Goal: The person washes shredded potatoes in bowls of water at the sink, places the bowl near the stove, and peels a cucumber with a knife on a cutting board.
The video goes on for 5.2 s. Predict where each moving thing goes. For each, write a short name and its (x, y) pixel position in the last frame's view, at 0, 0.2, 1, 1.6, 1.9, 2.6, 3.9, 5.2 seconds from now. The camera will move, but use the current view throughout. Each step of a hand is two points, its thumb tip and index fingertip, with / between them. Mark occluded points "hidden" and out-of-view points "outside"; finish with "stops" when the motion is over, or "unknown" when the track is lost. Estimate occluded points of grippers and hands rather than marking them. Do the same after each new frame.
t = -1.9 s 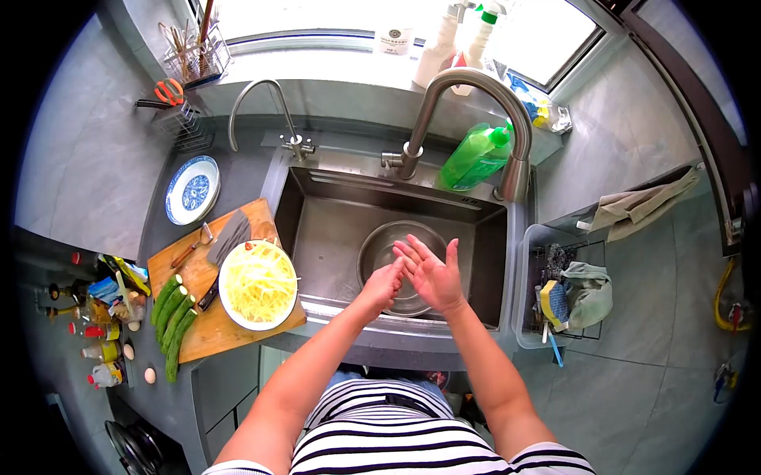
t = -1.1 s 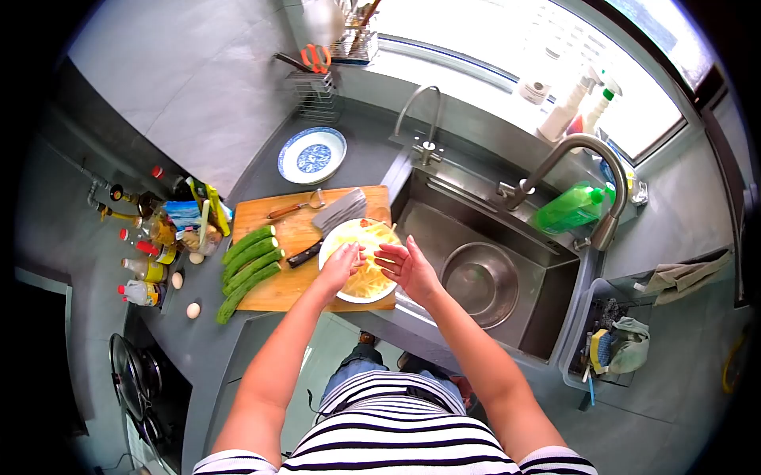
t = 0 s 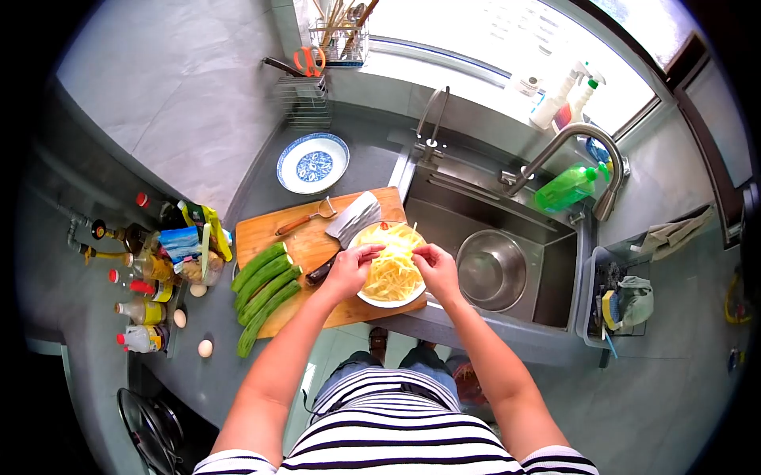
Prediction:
steel colander: hidden hidden hidden hidden hidden hidden (494, 456) outside
left hand: (369, 264)/(382, 248) (384, 262)/(389, 245) (391, 247)/(397, 235) (384, 248)/(396, 237) (361, 259)/(363, 244) (358, 263)/(352, 246) (481, 451)/(486, 450) (480, 443)/(482, 432)
right hand: (413, 258)/(413, 251) (419, 249)/(421, 240) (414, 244)/(415, 234) (438, 241)/(433, 238) (439, 265)/(441, 262) (426, 283)/(424, 275) (470, 471)/(467, 470) outside

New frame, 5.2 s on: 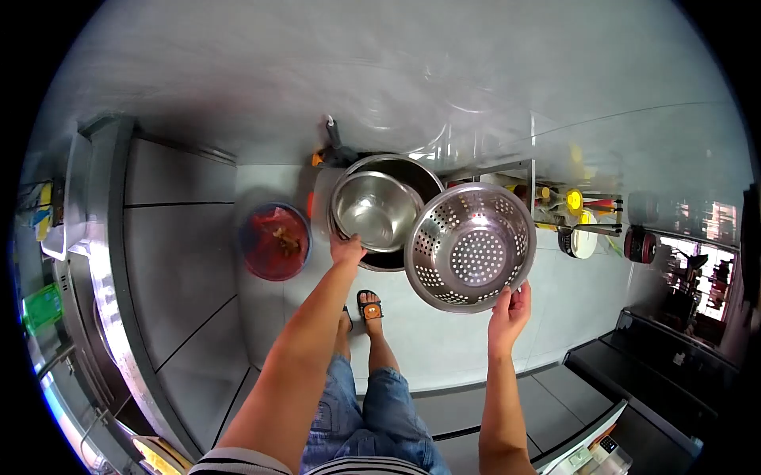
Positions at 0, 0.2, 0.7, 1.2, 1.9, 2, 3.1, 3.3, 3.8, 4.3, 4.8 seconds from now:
steel mixing bowl: (376, 211) (357, 240) (248, 312) (97, 431) (95, 405) (95, 408) (84, 393) (77, 389) (86, 395) (96, 393) (106, 399)
steel colander: (471, 247) (456, 240) (374, 227) (307, 266) stops
left hand: (358, 233)/(342, 226) (333, 248)/(317, 220) (220, 342)/(197, 323) (131, 438)/(123, 424) (111, 426)/(109, 423) (111, 428)/(108, 425) (102, 421)/(101, 417) (94, 416)/(92, 412) (108, 427)/(103, 420) (127, 446)/(124, 440) (141, 463)/(135, 454)
right hand: (506, 289)/(512, 275) (493, 273)/(501, 258) (384, 277)/(395, 234) unknown

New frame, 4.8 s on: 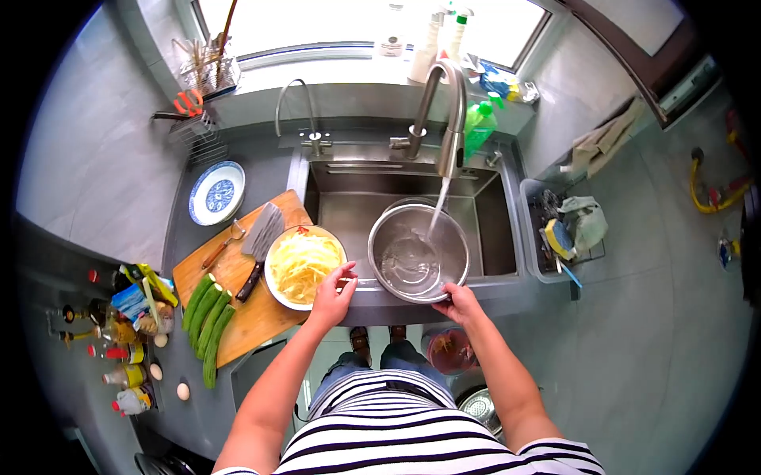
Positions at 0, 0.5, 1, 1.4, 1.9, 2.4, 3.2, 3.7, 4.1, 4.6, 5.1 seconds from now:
white dish with red logo: (306, 267) (306, 267) (305, 268) (310, 266) (324, 261) (384, 231) (417, 235) (422, 235) (450, 238) (444, 223) (432, 227)
shredded potatoes: (306, 266) (306, 266) (306, 267) (310, 265) (323, 260) (389, 239) (426, 269) (433, 278) (436, 288) (436, 280) (436, 265)
steel mixing bowl: (419, 253) (418, 256) (415, 254) (419, 253) (426, 253) (433, 256) (436, 259) (442, 263) (443, 268) (446, 266) (445, 260)
left hand: (355, 282)/(354, 266) (350, 286)/(349, 266) (301, 304)/(273, 294) (309, 301)/(301, 294) (326, 305)/(314, 283) (370, 270)/(349, 232) (387, 263)/(379, 225) (399, 263)/(393, 244) (421, 262)/(423, 246) (423, 253)/(414, 216) (406, 250)/(410, 217)
right hand: (442, 286)/(439, 281) (441, 289)/(433, 289) (436, 289)/(430, 290) (438, 287)/(430, 286) (445, 286)/(440, 284) (447, 287)/(439, 286) (450, 290)/(446, 278) (459, 286)/(455, 276) (466, 289)/(464, 278) stops

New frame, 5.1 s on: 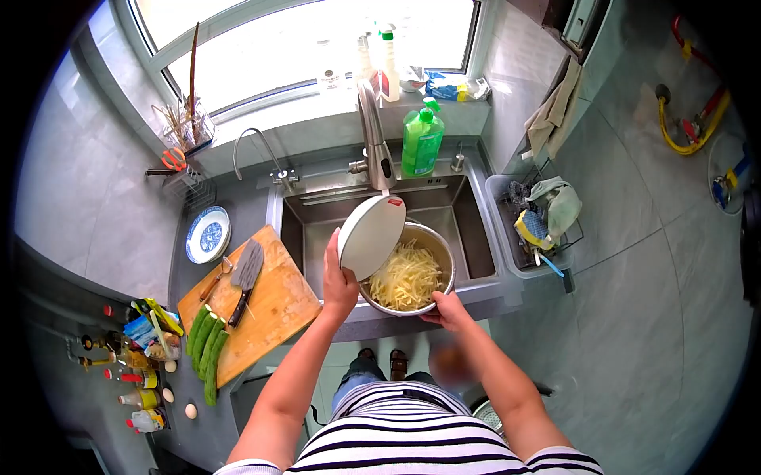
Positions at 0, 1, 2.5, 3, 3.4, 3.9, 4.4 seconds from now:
white dish with red logo: (371, 237) (313, 244) (260, 238) (252, 243) stops
shredded potatoes: (404, 277) (392, 269) (346, 245) (353, 244) (372, 259) (380, 263) (379, 267)
steel mixing bowl: (405, 270) (394, 262) (351, 239) (356, 239) (375, 253) (389, 263) (388, 263)
left hand: (344, 262)/(338, 231) (306, 264)/(292, 252) (256, 257)/(242, 252) (271, 264)/(271, 263) (343, 274)/(344, 263) (358, 282)/(356, 269) (358, 286)/(354, 271)
right hand: (430, 298)/(430, 286) (420, 290)/(419, 281) (372, 269)/(375, 260) (377, 269)/(383, 258) (405, 280)/(412, 263) (384, 284)/(376, 270) (393, 297)/(388, 287)

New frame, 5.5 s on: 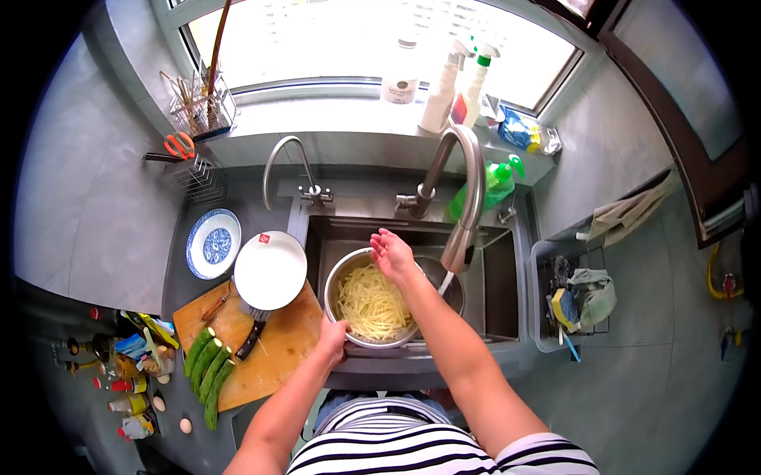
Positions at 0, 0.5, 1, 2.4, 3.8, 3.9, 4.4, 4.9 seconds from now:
shredded potatoes: (372, 302) (359, 295) (344, 345) outside outside stops
steel mixing bowl: (373, 298) (362, 294) (342, 336) outside outside stops
left hand: (349, 328)/(341, 306) (337, 325)/(329, 301) (330, 382)/(320, 368) outside unknown
right hand: (383, 234)/(380, 229) (375, 239)/(373, 230) (392, 347)/(383, 330) outside outside unknown

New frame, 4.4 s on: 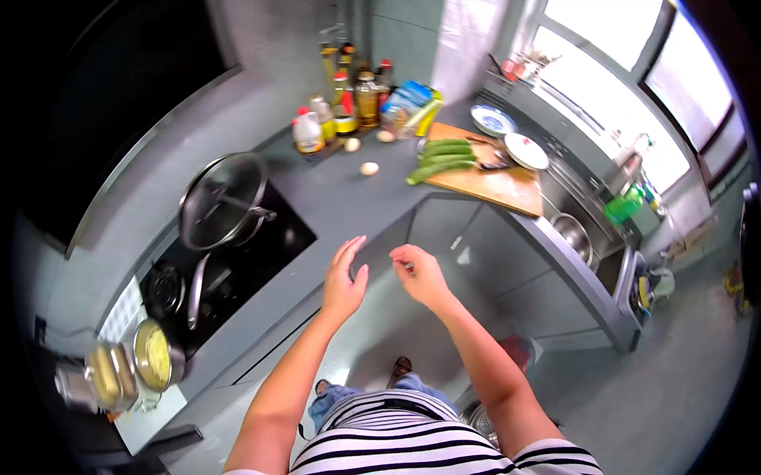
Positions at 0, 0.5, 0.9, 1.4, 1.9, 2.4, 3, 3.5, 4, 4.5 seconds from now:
white dish with red logo: (526, 151) (526, 151) (526, 151) (526, 151) (525, 153) (500, 119) (494, 119) stops
black-handled cleaver: (503, 160) (503, 160) (503, 160) (503, 160) (503, 160) (503, 160) (503, 160) (523, 154) (524, 147) (523, 143)
left hand: (364, 268)/(363, 240) (493, 211)/(498, 196) (497, 175)/(498, 171) (506, 158)/(505, 153) (512, 147)/(507, 144) (491, 127)/(483, 120) (499, 140)/(495, 141) (526, 159)/(521, 159) (516, 152)/(514, 151) (479, 133)/(476, 129)
right hand: (398, 265)/(395, 257) (517, 222)/(519, 218) (510, 181)/(513, 183) (534, 179)/(536, 180) (535, 168)/(530, 169) (514, 129)/(509, 133) (511, 132)/(510, 143) (523, 160)/(521, 164) (530, 160)/(537, 154) (495, 141)/(493, 132)

